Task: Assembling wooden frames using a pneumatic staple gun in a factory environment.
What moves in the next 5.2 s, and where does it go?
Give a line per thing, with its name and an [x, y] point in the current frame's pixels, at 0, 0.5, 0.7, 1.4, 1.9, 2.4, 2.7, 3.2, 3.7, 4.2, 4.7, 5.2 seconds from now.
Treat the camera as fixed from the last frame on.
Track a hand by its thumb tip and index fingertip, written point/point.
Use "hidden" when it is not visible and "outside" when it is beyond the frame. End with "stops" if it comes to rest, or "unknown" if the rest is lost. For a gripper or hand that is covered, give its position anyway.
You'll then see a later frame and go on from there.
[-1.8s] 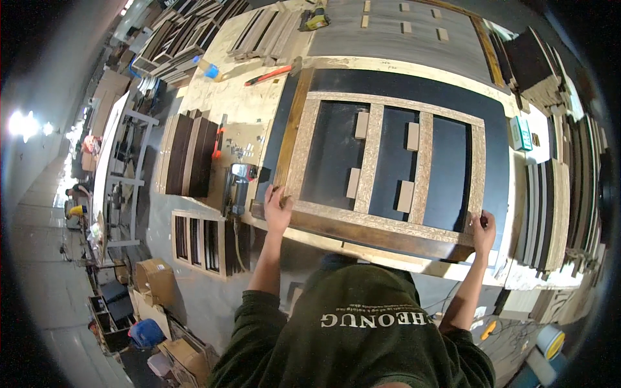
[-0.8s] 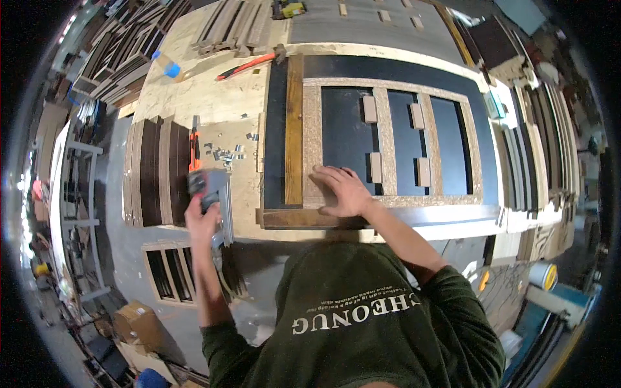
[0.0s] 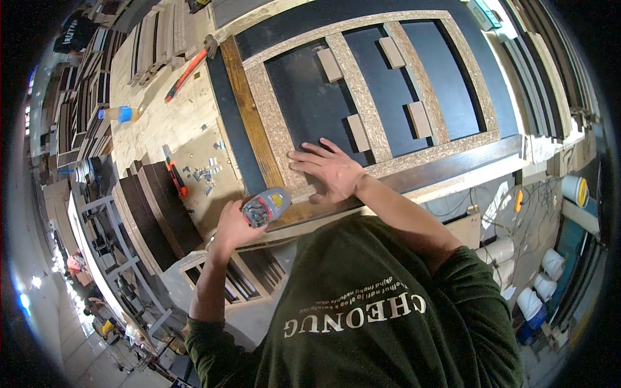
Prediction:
particleboard frame with two crossbars: [378, 93] [379, 93] [380, 93] [382, 93] [386, 91] [383, 89] [383, 88] [384, 87] [385, 87] [386, 87] [377, 85] [387, 82]
grey and red pneumatic staple gun: [262, 210] [267, 211] [267, 210] [274, 206] [274, 208] [346, 216] [346, 191] [345, 189] [354, 184] [357, 182] [389, 178] [416, 163]
left hand: [265, 224]/[247, 203] [269, 223]/[257, 202] [273, 224]/[263, 203] [277, 221]/[266, 203] [276, 227]/[260, 208] [353, 234]/[333, 216] [350, 208]/[329, 185] [343, 203]/[328, 182] [355, 200]/[338, 180] [356, 198]/[340, 177] [393, 194]/[379, 170] [412, 180]/[408, 161]
right hand: [317, 199]/[296, 164] [316, 198]/[296, 163] [317, 198]/[295, 164] [315, 198]/[294, 164] [316, 196]/[295, 165] [421, 122]/[415, 83] [415, 113]/[410, 76] unknown

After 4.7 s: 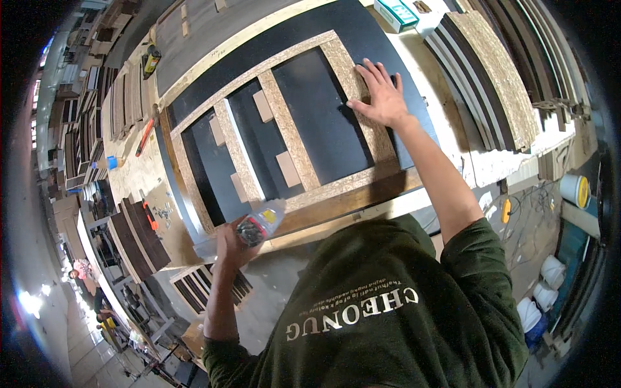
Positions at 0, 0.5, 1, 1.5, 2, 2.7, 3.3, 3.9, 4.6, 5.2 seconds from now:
particleboard frame with two crossbars: [264, 138] [267, 135] [266, 136] [264, 137] [273, 134] [262, 123] [267, 119] [264, 125] [261, 141] [271, 141]
grey and red pneumatic staple gun: [256, 227] [282, 213] [289, 214] [292, 210] [296, 222] [295, 227] [298, 251] [324, 293] [348, 237] [336, 236]
left hand: [265, 238]/[253, 219] [282, 227]/[279, 210] [288, 231]/[281, 208] [302, 226]/[292, 205] [305, 239]/[287, 231] [307, 243]/[295, 235] [309, 265]/[295, 251] [337, 302]/[325, 283] [366, 246]/[348, 240] [358, 243]/[335, 237]

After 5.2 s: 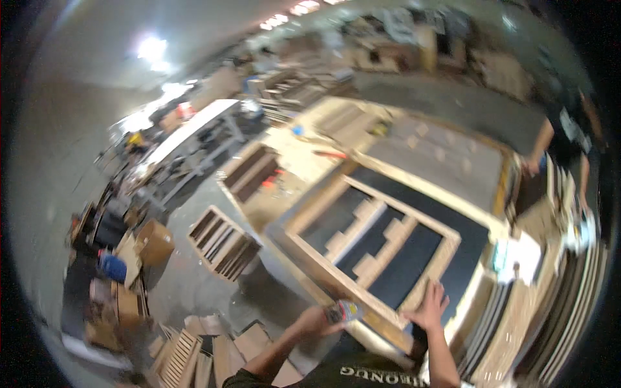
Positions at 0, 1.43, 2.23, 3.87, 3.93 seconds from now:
particleboard frame with two crossbars: [374, 242] hidden [389, 243] stops
grey and red pneumatic staple gun: [339, 312] [370, 306] [374, 309] [359, 310] [353, 314]
left hand: [343, 328]/[337, 313] [364, 312]/[375, 298] [366, 314]/[375, 303] [358, 318]/[362, 309] [349, 320]/[349, 314]

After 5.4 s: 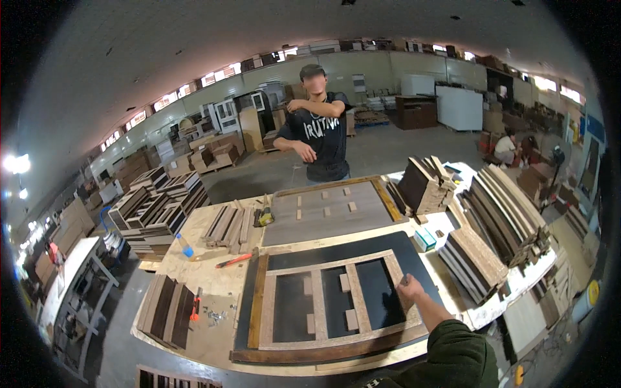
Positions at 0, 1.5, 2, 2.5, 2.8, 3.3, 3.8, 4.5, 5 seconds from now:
particleboard frame with two crossbars: [337, 301] [344, 298] [343, 303] [331, 302] [332, 296] [333, 305] [324, 296] stops
grey and red pneumatic staple gun: hidden [192, 330] [182, 336] [205, 332] [204, 321] [225, 278] [247, 278] [253, 279] [256, 274]
left hand: outside [197, 341]/[188, 330] [191, 340]/[189, 331] [203, 347]/[196, 339] [204, 333]/[201, 323] [227, 289]/[227, 285] [246, 285]/[244, 272] [248, 285]/[246, 276] [254, 280]/[252, 274]
right hand: [394, 286]/[406, 275] [315, 277]/[316, 266] [310, 276]/[312, 268] [304, 274]/[309, 267] [308, 274]/[309, 267] [305, 274]/[305, 267] stops

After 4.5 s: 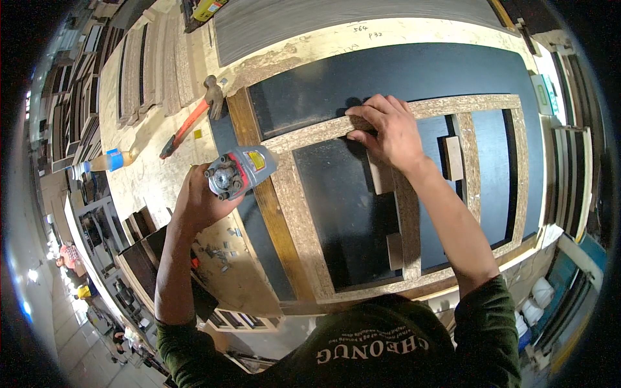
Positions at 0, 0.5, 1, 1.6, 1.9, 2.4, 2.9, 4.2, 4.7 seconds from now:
particleboard frame with two crossbars: [419, 199] [421, 196] [423, 198] [416, 190] [420, 193] [416, 193] hidden [450, 191] [451, 191]
grey and red pneumatic staple gun: [238, 172] [240, 167] [234, 178] [335, 169] [326, 131] [334, 130] [341, 126] [424, 103] [434, 104]
left hand: [238, 195]/[222, 172] [245, 188]/[232, 171] [243, 199]/[227, 181] [349, 199]/[334, 167] [329, 157]/[316, 130] [343, 155]/[327, 128] [350, 152]/[338, 123] [427, 127]/[421, 107] [436, 127]/[430, 108]
right hand: [353, 134]/[354, 114] [351, 134]/[353, 112] [349, 134]/[350, 113] [494, 99]/[499, 80] [496, 105]/[499, 89] [497, 106]/[501, 91] unknown

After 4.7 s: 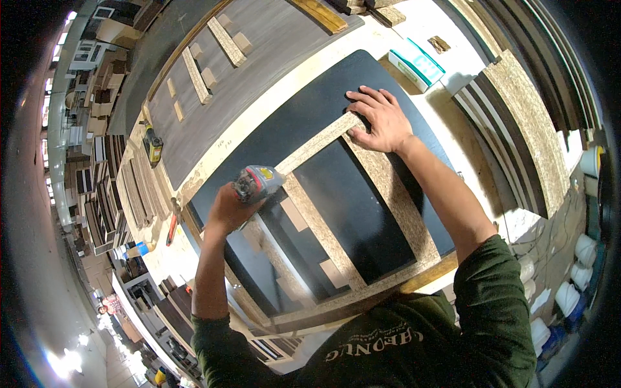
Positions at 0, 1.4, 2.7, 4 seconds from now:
particleboard frame with two crossbars: [303, 238] [317, 231] [314, 231] [306, 229]
grey and red pneumatic staple gun: [256, 185] [294, 136] [283, 170] [234, 301]
left hand: [262, 201]/[256, 189] [311, 153]/[300, 138] [305, 190]/[291, 179] [258, 269]/[235, 267]
right hand: [354, 132]/[352, 109] [361, 122]/[345, 112] [363, 118]/[348, 105] [397, 190]/[412, 168]

